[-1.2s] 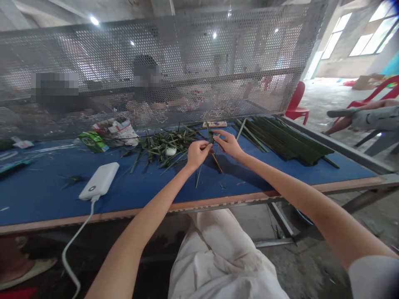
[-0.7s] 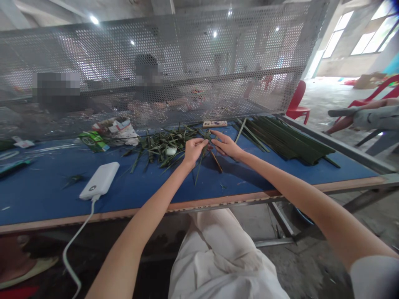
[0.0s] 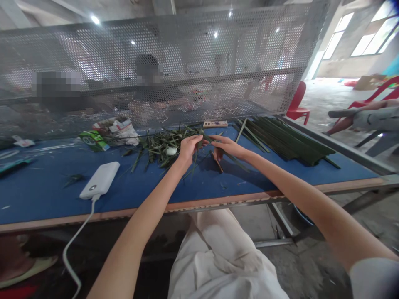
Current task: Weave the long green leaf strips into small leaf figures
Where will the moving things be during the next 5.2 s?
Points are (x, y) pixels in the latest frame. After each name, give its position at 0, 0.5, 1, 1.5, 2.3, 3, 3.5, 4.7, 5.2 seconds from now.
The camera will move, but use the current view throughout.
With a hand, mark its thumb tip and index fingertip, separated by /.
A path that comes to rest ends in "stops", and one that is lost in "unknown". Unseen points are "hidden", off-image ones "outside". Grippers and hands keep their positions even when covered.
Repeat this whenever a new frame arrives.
left hand: (205, 136)/(206, 140) (212, 138)/(210, 144) (209, 136)/(208, 139) (208, 136)/(207, 138) (207, 135)/(207, 137) (212, 141)/(209, 143) (209, 139)/(206, 143) (215, 143)/(213, 146) (207, 139)/(205, 141)
right hand: (211, 142)/(206, 136) (210, 142)/(207, 134) (212, 143)/(205, 134) (212, 145)/(204, 135) (214, 133)/(212, 143) (224, 127)/(221, 129) (219, 140)/(223, 140) (214, 144)/(214, 145) (212, 147)/(207, 146)

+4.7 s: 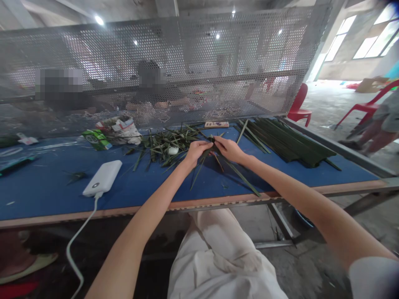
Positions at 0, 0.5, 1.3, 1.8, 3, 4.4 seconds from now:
partly woven green leaf strips: (211, 144) (208, 144) (209, 144) (208, 145) (207, 146) (188, 153)
left hand: (216, 143)/(215, 146) (208, 139)/(207, 141) (212, 139)/(209, 141) (211, 140)/(210, 141) (210, 138)/(207, 141) (191, 146)/(191, 154)
right hand: (215, 144)/(215, 145) (213, 147)/(208, 146) (215, 143)/(209, 141) (216, 147)/(208, 141) (214, 148)/(206, 141) (213, 127)/(216, 124)

